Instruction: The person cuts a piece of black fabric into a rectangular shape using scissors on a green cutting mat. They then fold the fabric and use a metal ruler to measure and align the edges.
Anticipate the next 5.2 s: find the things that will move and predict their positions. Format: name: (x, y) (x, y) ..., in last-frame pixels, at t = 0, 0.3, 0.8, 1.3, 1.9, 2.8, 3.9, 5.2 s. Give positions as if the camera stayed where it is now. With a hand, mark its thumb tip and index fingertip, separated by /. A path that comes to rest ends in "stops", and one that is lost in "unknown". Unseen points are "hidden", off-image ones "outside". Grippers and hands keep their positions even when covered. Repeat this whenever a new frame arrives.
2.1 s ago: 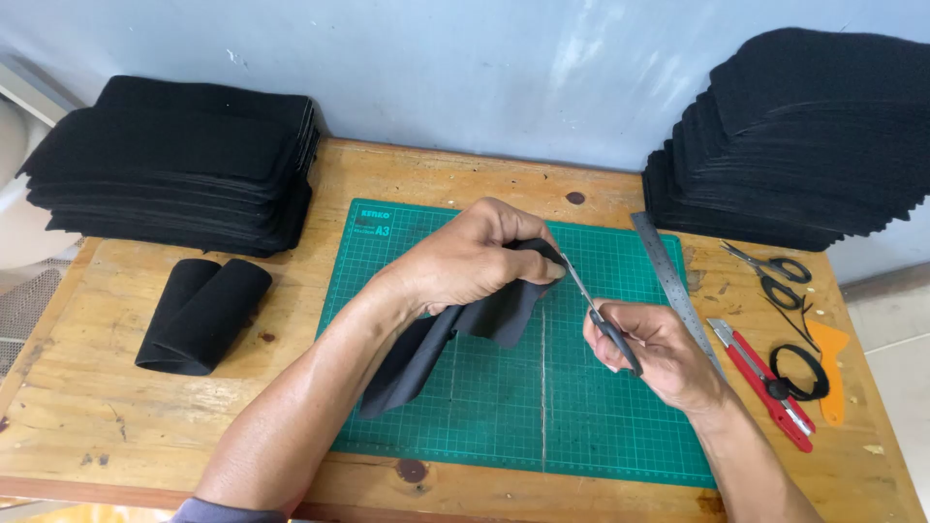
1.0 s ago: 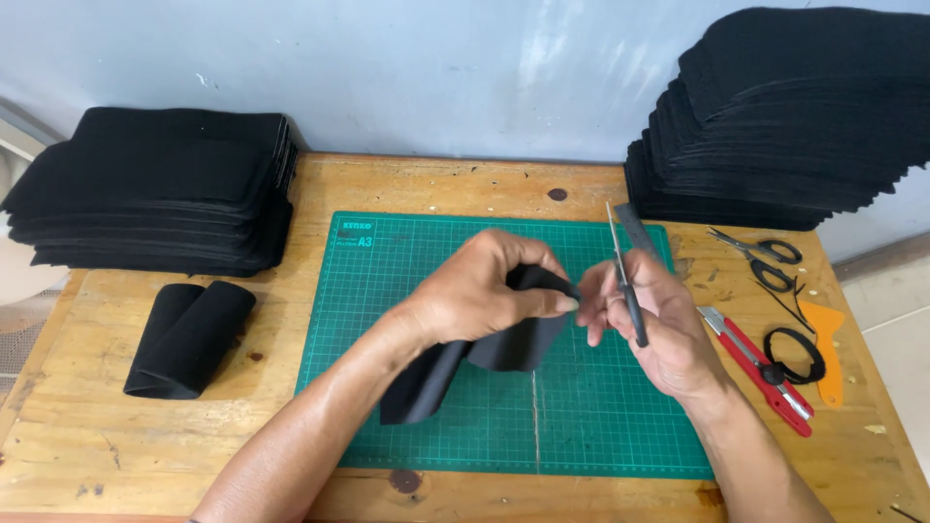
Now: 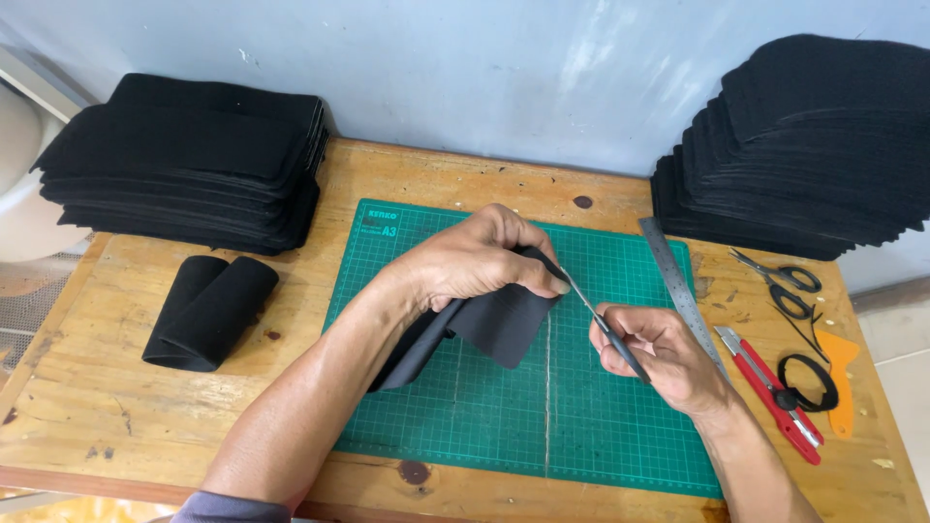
black fabric piece: (472, 317) (471, 315) (475, 307) (490, 310) (528, 338) (552, 318) (553, 326) (547, 329)
black-handled scissors: (602, 323) (600, 324) (643, 287) (718, 258) (682, 272) (622, 302) stops
left hand: (560, 286)/(564, 281) (560, 282)/(567, 276) (547, 264)/(552, 258) (552, 249)/(554, 248) (587, 285)/(591, 286) (599, 236)/(605, 242) (603, 239)/(603, 245) (597, 252)/(599, 247)
right hand: (593, 360)/(611, 371) (589, 357)/(612, 373) (666, 312)/(601, 321) (688, 293)/(678, 254) (650, 294)/(681, 257) (613, 315)/(596, 334) (617, 320)/(599, 348) (599, 333)/(589, 346)

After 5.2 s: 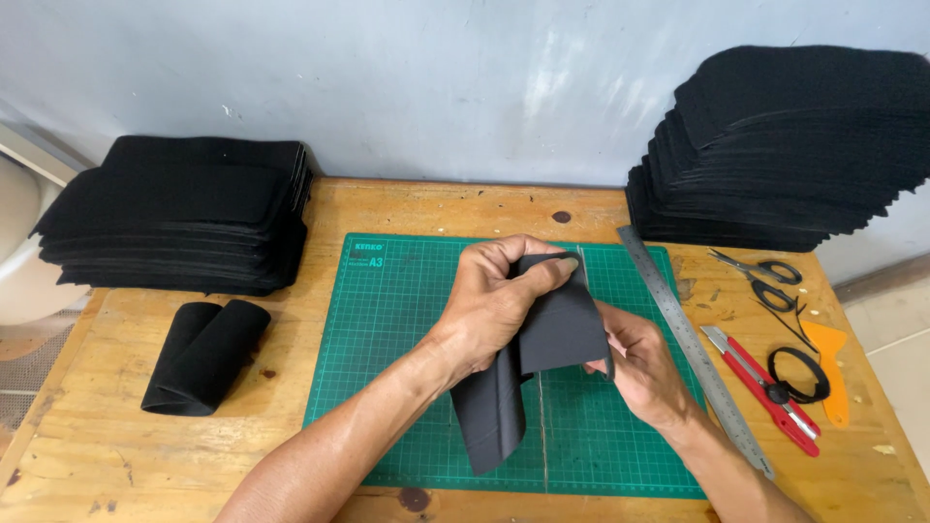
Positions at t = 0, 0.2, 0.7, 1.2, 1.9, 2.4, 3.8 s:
black fabric piece: (527, 346) (527, 347) (527, 348) (516, 377) (510, 256) (494, 414) (518, 373)
black-handled scissors: (599, 317) (598, 316) (612, 296) (638, 281) (628, 297) (643, 284) (588, 311)
left hand: (567, 268)/(570, 262) (567, 267)/(571, 262) (570, 267)/(572, 263) (579, 355)/(587, 296) (455, 174)/(438, 165) (585, 312)/(589, 294) (559, 252)/(525, 242)
right hand: (579, 346)/(572, 359) (579, 340)/(580, 358) (601, 327)/(592, 344) (614, 314)/(640, 278) (612, 345)/(625, 302) (609, 309)/(644, 285) (580, 336)/(583, 354)

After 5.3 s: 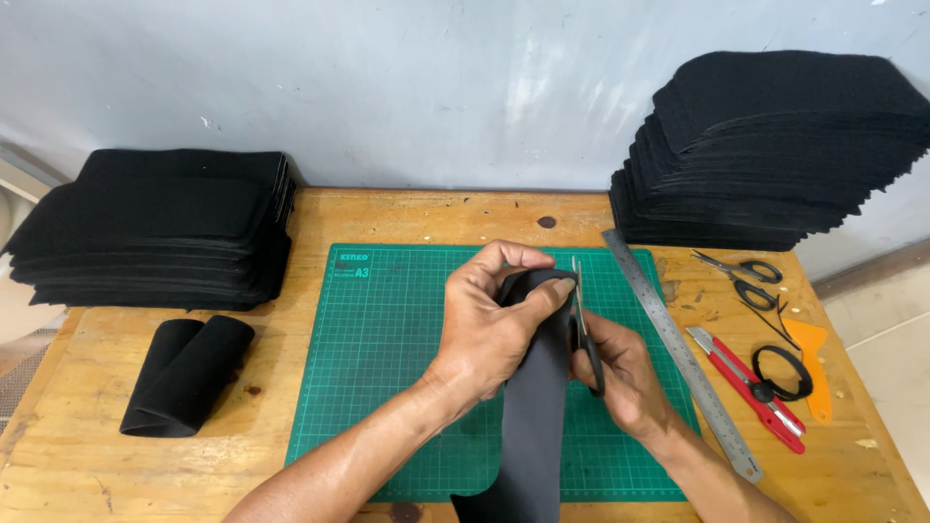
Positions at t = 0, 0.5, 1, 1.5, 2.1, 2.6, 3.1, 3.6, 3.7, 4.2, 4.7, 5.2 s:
black fabric piece: (535, 400) (531, 402) (527, 404) (511, 398) (488, 395) (460, 394) (456, 398) (443, 396) (443, 396) (441, 392) (466, 354) (411, 334)
black-handled scissors: (583, 323) (583, 325) (583, 326) (582, 325) (578, 327) (575, 328) (573, 331) (569, 333) (568, 332) (568, 335) (614, 294) (640, 287)
left hand: (566, 283)/(547, 268) (566, 285)/(550, 269) (570, 289)/(553, 273) (566, 284)/(551, 264) (558, 287)/(550, 264) (550, 292)/(547, 264) (545, 290)/(545, 257) (534, 290)/(540, 261) (532, 292)/(539, 264) (527, 288)/(534, 263) (493, 241)/(495, 225) (453, 224)/(446, 222)
right hand: (577, 351)/(542, 315) (575, 355)/(542, 312) (578, 360)/(541, 311) (577, 357)/(570, 373) (575, 361)/(559, 371) (573, 363)/(574, 381) (564, 367)/(570, 386) (560, 368)/(570, 387) (559, 364)/(570, 385) (564, 367)/(570, 387) (649, 323)/(561, 329) (648, 314)/(581, 307)

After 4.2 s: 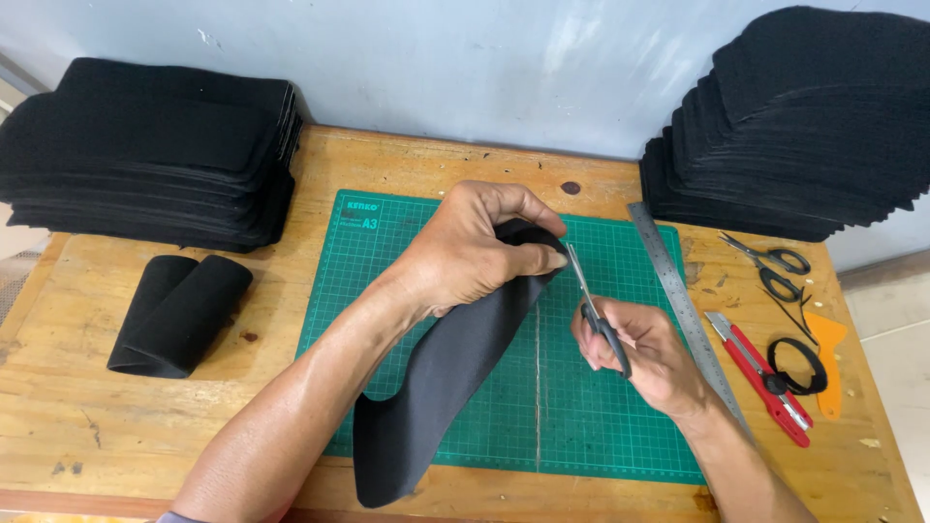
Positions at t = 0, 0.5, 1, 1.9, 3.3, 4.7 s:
black fabric piece: (453, 357) (482, 319) (426, 293) (524, 373) (535, 291) (531, 299)
black-handled scissors: (593, 308) (657, 270) (688, 265) (646, 271) (611, 293) (597, 299)
left hand: (557, 255)/(567, 227) (524, 199)/(527, 181) (482, 175)/(474, 173) (581, 286)/(582, 269) (565, 245)/(577, 245) (567, 250)/(581, 253)
right hand: (587, 342)/(588, 363) (696, 305)/(590, 302) (694, 295)/(614, 280) (614, 293)/(663, 262) (603, 322)/(596, 334) (576, 329)/(596, 355)

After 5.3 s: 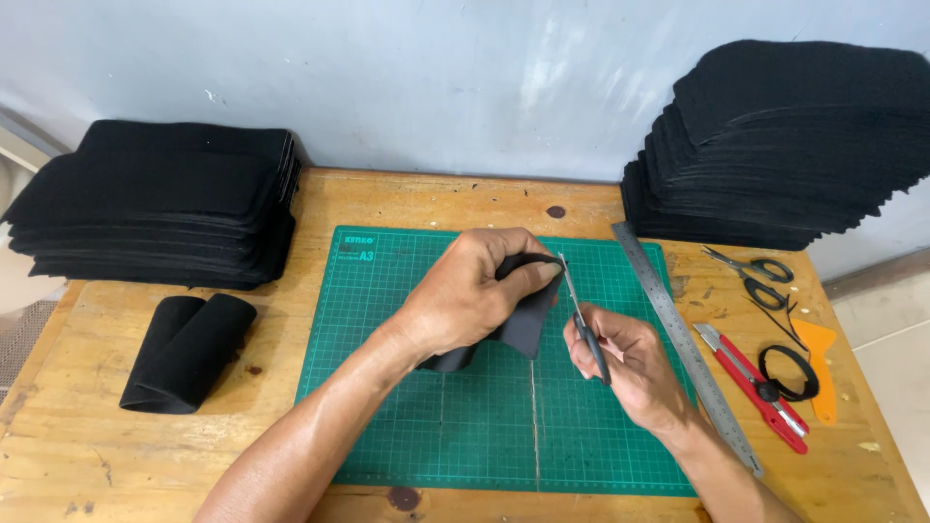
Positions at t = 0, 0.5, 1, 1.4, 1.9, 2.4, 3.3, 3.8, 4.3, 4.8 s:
black fabric piece: (519, 323) (538, 342) (539, 345) (541, 347) (526, 345) (507, 339) (483, 338) (480, 337) (486, 328) (475, 328)
black-handled scissors: (581, 318) (590, 322) (590, 319) (590, 320) (586, 322) (582, 323) (576, 329) (575, 329) (603, 309) (580, 330)
left hand: (545, 269)/(559, 276) (565, 282)/(576, 289) (572, 277)/(570, 298) (575, 278)/(574, 297) (565, 284)/(581, 289) (546, 276)/(561, 287) (535, 287)/(548, 298) (529, 289)/(542, 298) (528, 272)/(541, 282) (536, 288)/(544, 291)
right hand: (568, 349)/(581, 372) (579, 348)/(572, 362) (585, 351)/(567, 355) (582, 351)/(560, 350) (576, 353)/(569, 370) (573, 354)/(571, 368) (569, 360)/(578, 379) (569, 359)/(584, 382) (604, 335)/(599, 360) (576, 360)/(590, 381)

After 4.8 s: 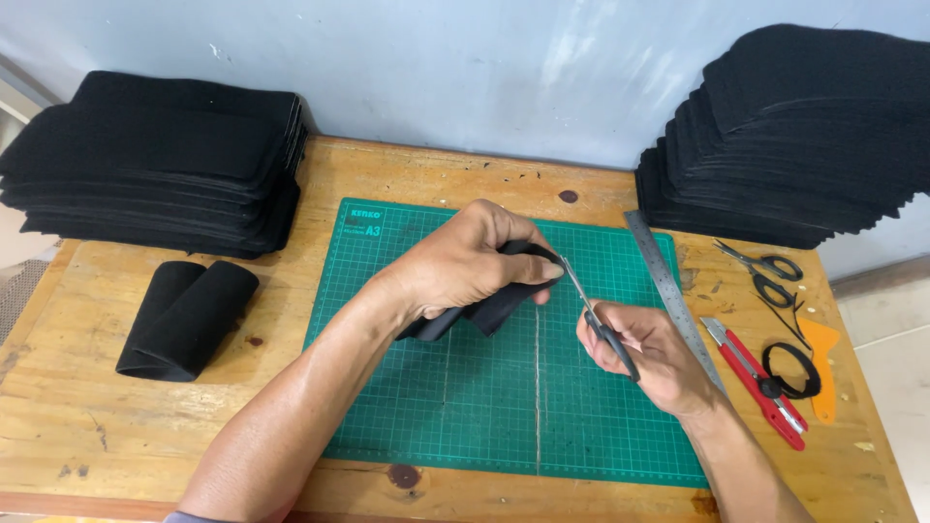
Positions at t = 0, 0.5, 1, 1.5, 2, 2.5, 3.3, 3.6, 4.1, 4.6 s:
black fabric piece: (488, 309) (482, 306) (482, 306) (516, 297) (541, 310) (541, 308) (532, 307) (528, 308) (535, 321) (458, 250)
black-handled scissors: (594, 317) (591, 316) (589, 313) (630, 289) (600, 305) (600, 301) (598, 298) (594, 300) (638, 276) (739, 255)
left hand: (554, 272)/(562, 275) (551, 269)/(560, 271) (553, 266)/(562, 269) (567, 241)/(573, 238) (582, 252)/(587, 250) (586, 246)/(583, 255) (577, 249)/(588, 246) (574, 250)/(585, 247) (585, 254)/(577, 261) (484, 162)/(489, 179)
right hand: (589, 346)/(601, 368) (579, 346)/(594, 366) (577, 342)/(598, 367) (617, 317)/(614, 340) (576, 332)/(582, 349) (592, 319)/(594, 352) (583, 332)/(589, 357) (582, 329)/(589, 358) (603, 319)/(639, 273) (723, 277)/(675, 256)

